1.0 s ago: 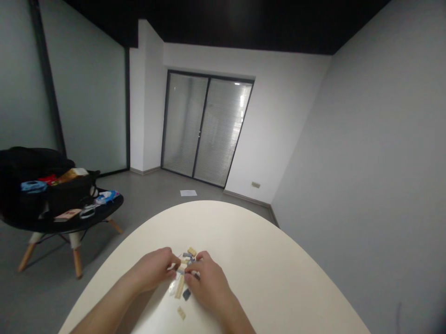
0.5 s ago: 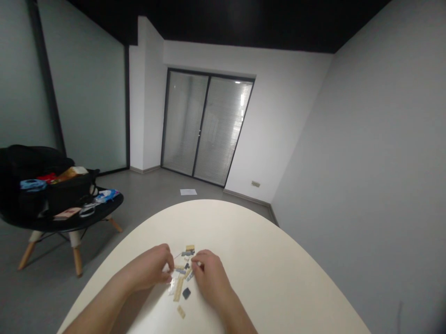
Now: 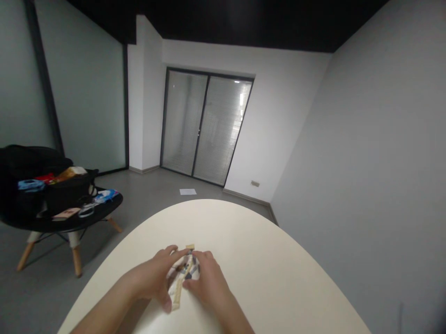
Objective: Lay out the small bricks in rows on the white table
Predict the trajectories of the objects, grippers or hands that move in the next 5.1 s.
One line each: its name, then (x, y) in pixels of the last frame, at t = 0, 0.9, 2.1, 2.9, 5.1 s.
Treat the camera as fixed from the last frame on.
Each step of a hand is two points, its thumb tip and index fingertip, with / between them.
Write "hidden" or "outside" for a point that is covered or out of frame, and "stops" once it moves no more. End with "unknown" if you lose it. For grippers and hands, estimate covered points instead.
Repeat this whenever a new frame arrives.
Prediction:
pile of small bricks: (183, 273) (189, 269) (191, 258) hidden (166, 250)
left hand: (165, 313)/(186, 249) (196, 306)/(199, 249) (199, 264)/(202, 267) (182, 254)/(184, 256) unknown
right hand: (185, 290)/(188, 254) (205, 251)/(206, 245) (215, 248)/(214, 246) (218, 241)/(219, 238) unknown

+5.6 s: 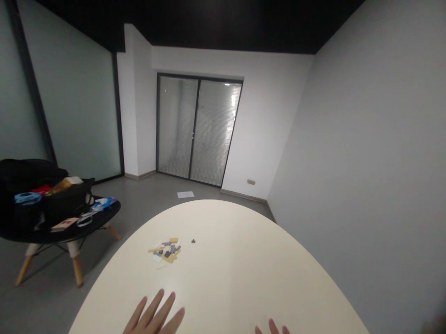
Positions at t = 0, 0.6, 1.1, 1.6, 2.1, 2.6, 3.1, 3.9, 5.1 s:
pile of small bricks: (166, 250) (166, 250) (183, 248) (193, 248) (216, 285) (230, 314) (222, 321) stops
tan flat brick: hidden hidden hidden hidden hidden hidden hidden (231, 320) (243, 279)
tiny dark grey brick: (193, 241) (193, 241) (193, 241) (198, 245) (222, 281) hidden hidden hidden hidden

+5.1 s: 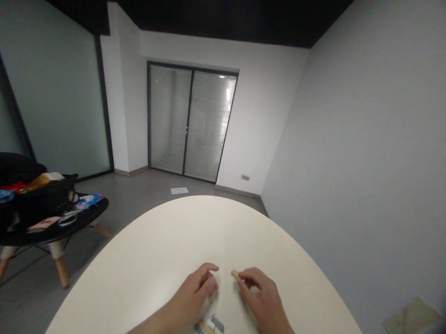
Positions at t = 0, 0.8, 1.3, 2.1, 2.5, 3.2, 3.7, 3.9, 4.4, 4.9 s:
tan flat brick: (236, 275) (259, 263) stops
thin grey brick: (217, 323) (218, 323) (223, 321) (224, 295) (224, 293) (264, 263) (261, 263) hidden hidden hidden
left hand: (216, 278)/(218, 275) outside/(224, 331) (221, 324)/(224, 326) (216, 301)/(222, 296) (217, 296)/(218, 299) (215, 298)/(220, 299) (215, 296)/(220, 298) (215, 296)/(220, 299) (204, 314)/(219, 317) (207, 329)/outside
right hand: (239, 279)/(237, 282) (261, 267)/(259, 268) (259, 268)/(256, 268) (253, 267)/(251, 267) (230, 296)/(226, 299) (267, 263)/(266, 267) (263, 265)/(260, 267) (258, 265)/(258, 263) (258, 266)/(257, 265) (260, 261)/(261, 257)

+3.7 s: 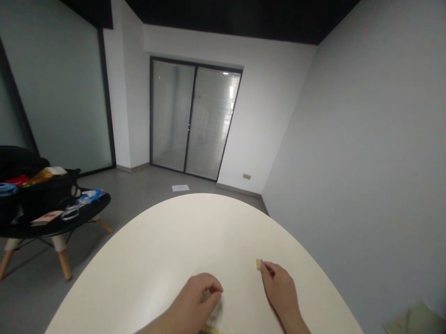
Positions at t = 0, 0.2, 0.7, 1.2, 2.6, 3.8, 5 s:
left hand: (216, 294)/(220, 297) (216, 294)/(221, 297) (205, 311)/(220, 315) (208, 327)/outside (213, 288)/(215, 271) (211, 286)/(217, 277) (211, 309)/(208, 295)
right hand: (264, 264)/(261, 266) (259, 265)/(259, 262) (260, 265)/(258, 265) (262, 260)/(262, 257) (255, 268)/(253, 266) (269, 267)/(264, 260) (220, 310)/(212, 309)

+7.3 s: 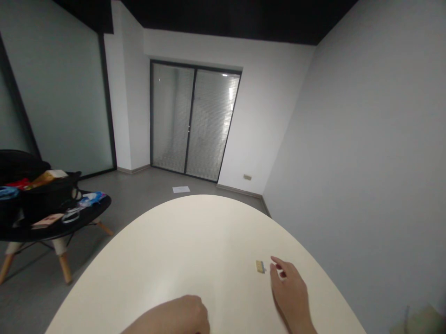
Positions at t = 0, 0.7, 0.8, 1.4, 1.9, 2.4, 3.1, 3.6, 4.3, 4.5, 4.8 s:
white flat brick: hidden (209, 300) (211, 299) (213, 303) (246, 269) (282, 269) (281, 271) (280, 271) (284, 273) stops
left hand: outside (200, 303)/(208, 299) (201, 303)/(209, 296) (210, 304)/(215, 288) (207, 296)/(214, 286) (208, 296)/(213, 291) (208, 294)/(213, 291) (204, 305)/(211, 307) unknown
right hand: (273, 265)/(272, 260) (234, 297)/(230, 291) (225, 306)/(220, 298) (219, 315)/(215, 312) (250, 274)/(248, 272) (285, 269)/(283, 271) (278, 269)/(279, 272) (278, 269)/(280, 274) (281, 265)/(282, 267) (282, 265)/(283, 265) (279, 263)/(279, 261)

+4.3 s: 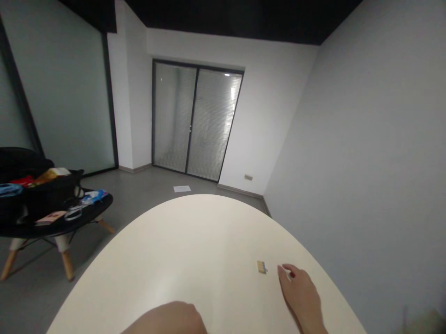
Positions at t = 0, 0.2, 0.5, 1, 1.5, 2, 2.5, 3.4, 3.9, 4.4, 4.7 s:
thin white brick: hidden hidden hidden (215, 311) (215, 301) (225, 289) (270, 263) (288, 273) (286, 274) stops
right hand: (282, 266)/(283, 268) (283, 266)/(284, 266) (280, 264)/(280, 262) (232, 300)/(229, 292) (220, 314)/(213, 305) (231, 300)/(225, 297) (273, 264)/(274, 267) (292, 271)/(289, 278) (282, 273)/(280, 267) (285, 274)/(280, 268) (286, 273)/(280, 269)

